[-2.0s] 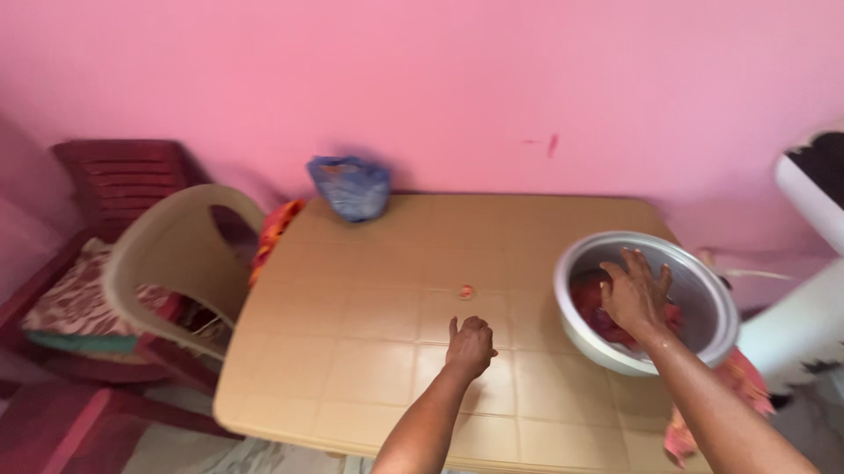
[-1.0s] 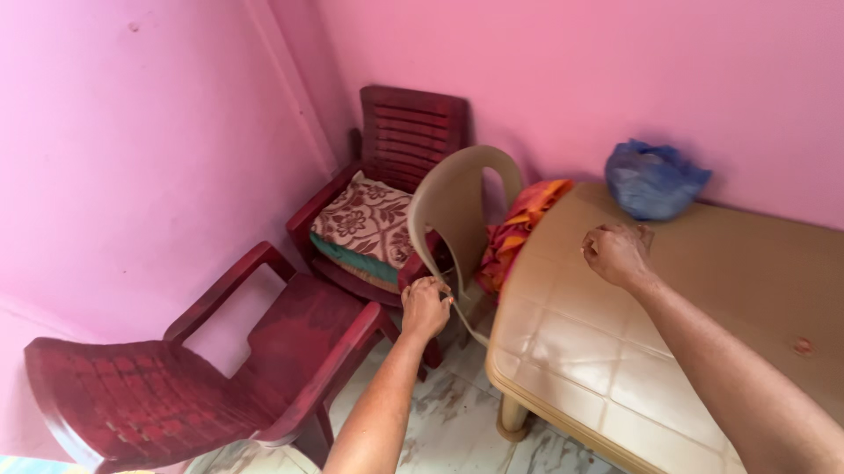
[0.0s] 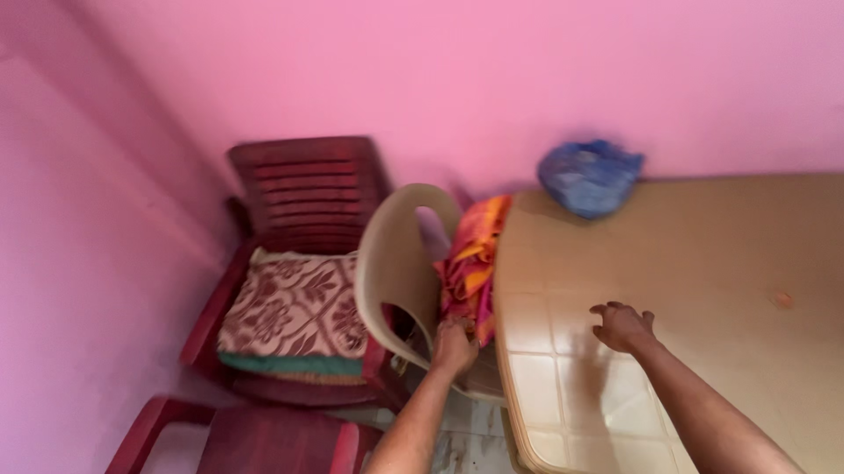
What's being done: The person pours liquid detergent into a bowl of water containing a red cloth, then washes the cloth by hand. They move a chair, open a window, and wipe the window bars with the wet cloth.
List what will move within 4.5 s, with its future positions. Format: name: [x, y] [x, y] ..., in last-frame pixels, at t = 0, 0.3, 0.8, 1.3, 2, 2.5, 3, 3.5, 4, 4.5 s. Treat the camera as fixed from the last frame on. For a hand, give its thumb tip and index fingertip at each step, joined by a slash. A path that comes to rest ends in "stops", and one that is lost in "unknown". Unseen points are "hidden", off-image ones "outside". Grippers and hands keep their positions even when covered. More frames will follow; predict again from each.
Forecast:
tan plastic table: [732, 309] [732, 309] [808, 308] [829, 324] outside [839, 330] [647, 293] stops
beige plastic chair: [411, 290] [411, 290] [411, 290] [411, 290] [411, 290] [411, 290] [411, 290] [454, 305] [447, 315] [424, 309]
left hand: [480, 341]/[472, 326] [512, 368]/[499, 354] [534, 365]/[482, 346] [555, 375]/[500, 353] [615, 398]/[552, 368] [626, 396]/[563, 362] [599, 407]/[571, 369] [457, 334]/[461, 301] [416, 321]/[384, 284] [364, 299]/[343, 264]
right hand: [597, 330]/[596, 309] [647, 397]/[664, 368] [663, 401]/[686, 372] [692, 407]/[713, 379] [759, 422]/[779, 391] [767, 418]/[784, 385] [762, 451]/[762, 428] [609, 401]/[613, 402] [463, 391]/[455, 358] [418, 405]/[416, 362]

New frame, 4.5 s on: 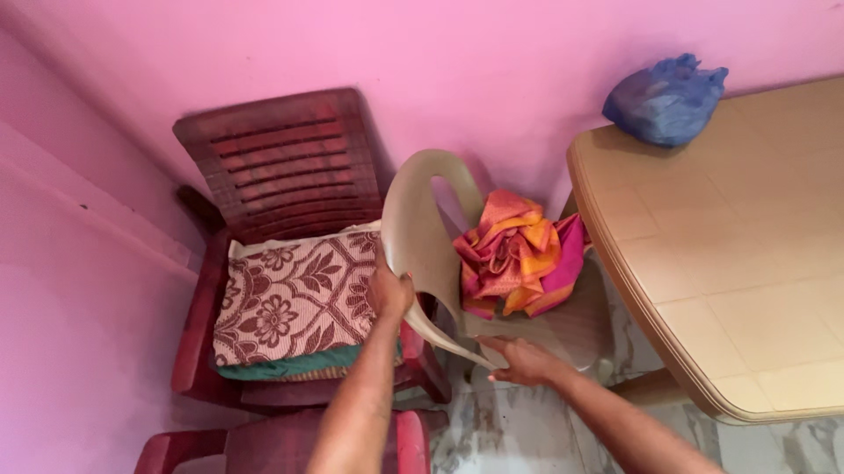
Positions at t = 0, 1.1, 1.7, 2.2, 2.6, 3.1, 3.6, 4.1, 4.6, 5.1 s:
beige plastic chair: [462, 276] [466, 277] [487, 231] [493, 218] [497, 201] [494, 203] [495, 201] [491, 199] [493, 208] [491, 208]
left hand: [409, 276]/[376, 240] [392, 265]/[385, 214] [406, 206]/[413, 158] [415, 156]/[417, 125] [423, 141]/[427, 107] [410, 181]/[406, 137] [407, 176]/[399, 130] [401, 176]/[395, 133] [424, 185]/[415, 165] [601, 292]/[588, 239]
right hand: [493, 379]/[478, 334] [465, 235]/[450, 199] [491, 156]/[468, 127] [545, 152]/[532, 114] [552, 153]/[541, 119] [551, 131]/[557, 86] [557, 119]/[561, 97] [560, 128]/[564, 95] [569, 200]/[567, 172] [674, 276]/[691, 253]

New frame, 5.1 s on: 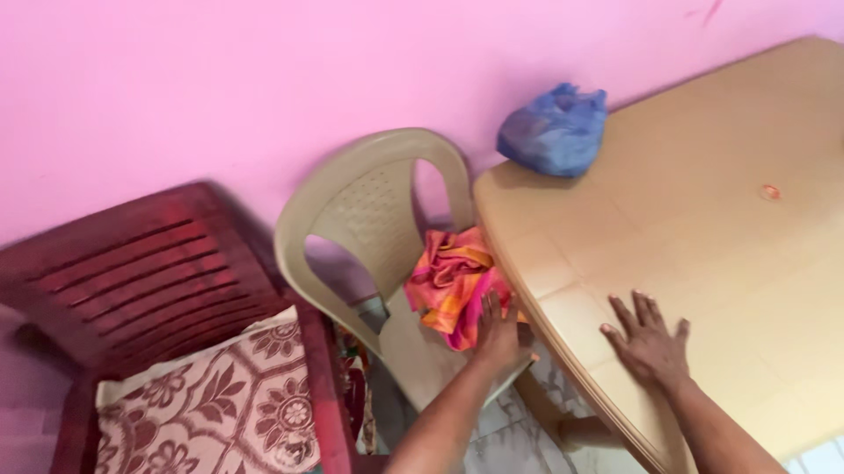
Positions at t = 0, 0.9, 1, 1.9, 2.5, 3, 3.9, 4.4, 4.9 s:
tan plastic table: [699, 244] [722, 222] [717, 225] [603, 278] stops
beige plastic chair: [396, 270] [396, 270] [396, 270] [396, 270] [426, 303] [423, 317] [415, 299] [416, 287] [416, 287]
pink and orange cloth: [455, 286] [455, 286] [455, 286] [455, 286] [455, 286] [455, 286] [478, 322] [475, 325] [473, 377]
left hand: [533, 357]/[508, 297] [574, 342]/[545, 285] [573, 348]/[542, 290] [478, 438]/[459, 398] [462, 444]/[451, 401] [456, 444]/[441, 394] [447, 461]/[432, 421] [455, 447]/[416, 399] [427, 361]/[429, 351]
right hand: [601, 328]/[612, 295] [629, 303]/[638, 272] [628, 304]/[638, 274] [520, 365]/[515, 356] [502, 371]/[539, 358] [486, 387]/[504, 378] [476, 400]/[476, 391] [463, 385]/[457, 378] [472, 415]/[450, 345]

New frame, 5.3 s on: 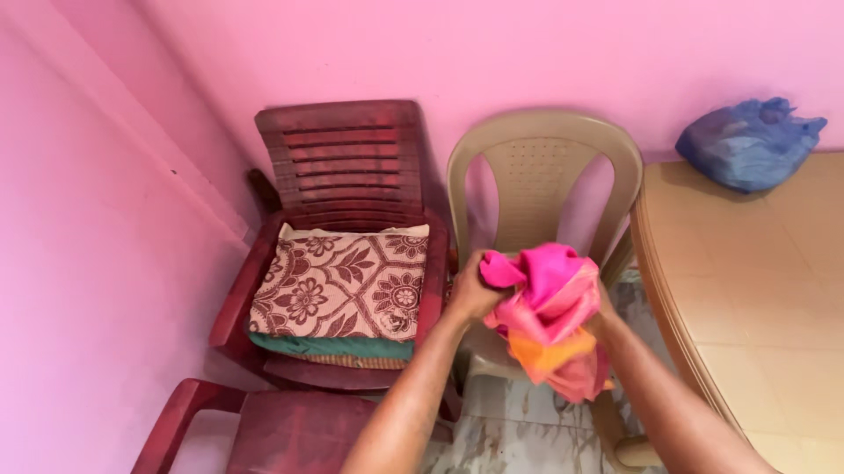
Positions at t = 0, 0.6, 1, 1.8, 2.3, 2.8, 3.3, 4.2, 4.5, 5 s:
pink and orange cloth: [547, 313] [447, 213] [338, 206] [348, 284] [348, 284] [348, 284] hidden hidden hidden hidden
left hand: [521, 291]/[498, 257] [397, 198]/[379, 177] [291, 200]/[253, 153] [423, 215]/[410, 188] [609, 149]/[599, 120] [773, 152]/[779, 110] [790, 217]/[821, 172] [754, 256]/[798, 220] [752, 260]/[798, 227] [704, 245]/[778, 239]
right hand: [559, 271]/[551, 263] [494, 182]/[485, 169] [416, 223]/[424, 189] [539, 184]/[540, 166] [756, 136]/[760, 120] outside outside [795, 252]/[843, 244] [799, 249]/outside [813, 261]/[839, 250]

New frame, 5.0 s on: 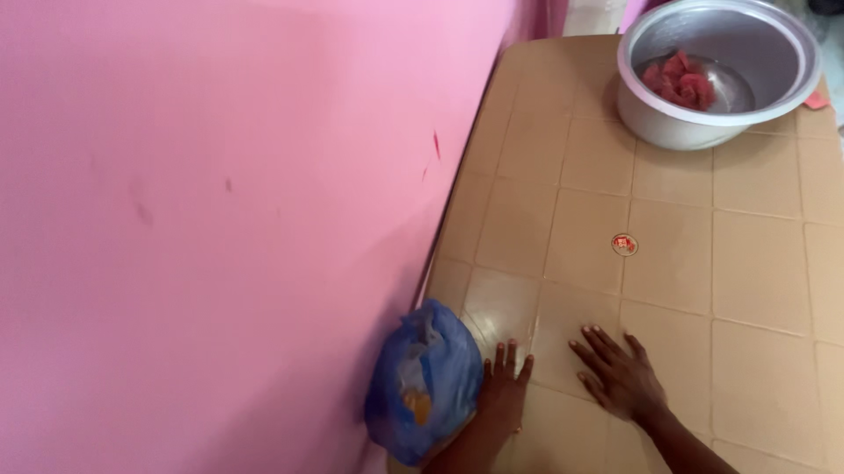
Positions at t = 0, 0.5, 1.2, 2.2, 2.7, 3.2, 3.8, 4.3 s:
left hand: [519, 428]/[530, 351] [515, 427]/[527, 347] [518, 418]/[517, 405] unknown
right hand: [583, 370]/[571, 334] [581, 366]/[567, 329] [594, 430]/[570, 392] unknown

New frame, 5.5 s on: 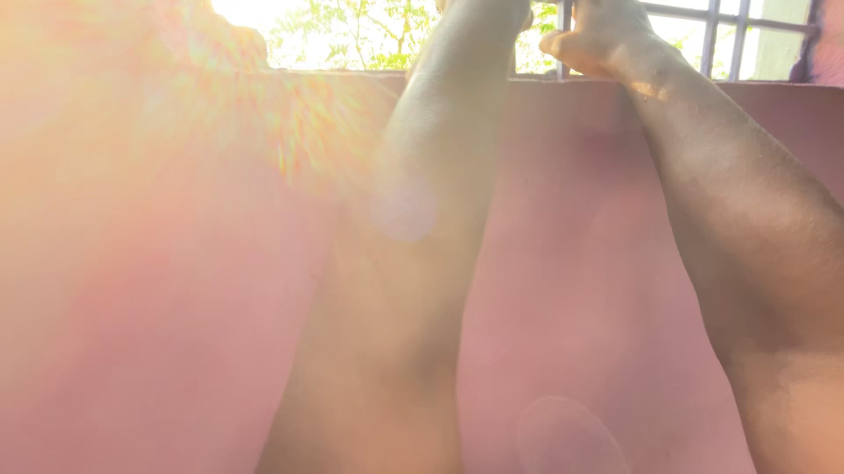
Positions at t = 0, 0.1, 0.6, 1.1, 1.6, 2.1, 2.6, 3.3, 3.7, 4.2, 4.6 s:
left hand: [522, 107]/[484, 58] [523, 108]/[485, 61] [522, 162]/[478, 122] [528, 158]/[479, 119] [533, 157]/[478, 124] [529, 131]/[470, 138] [527, 101]/[491, 34] outside outside outside outside
right hand: [543, 44]/[570, 19] [540, 15]/[559, 9] [535, 159]/[565, 115] [533, 165]/[566, 112] [534, 166]/[563, 120] [529, 159]/[558, 134] [574, 169]/[576, 94] outside outside outside outside

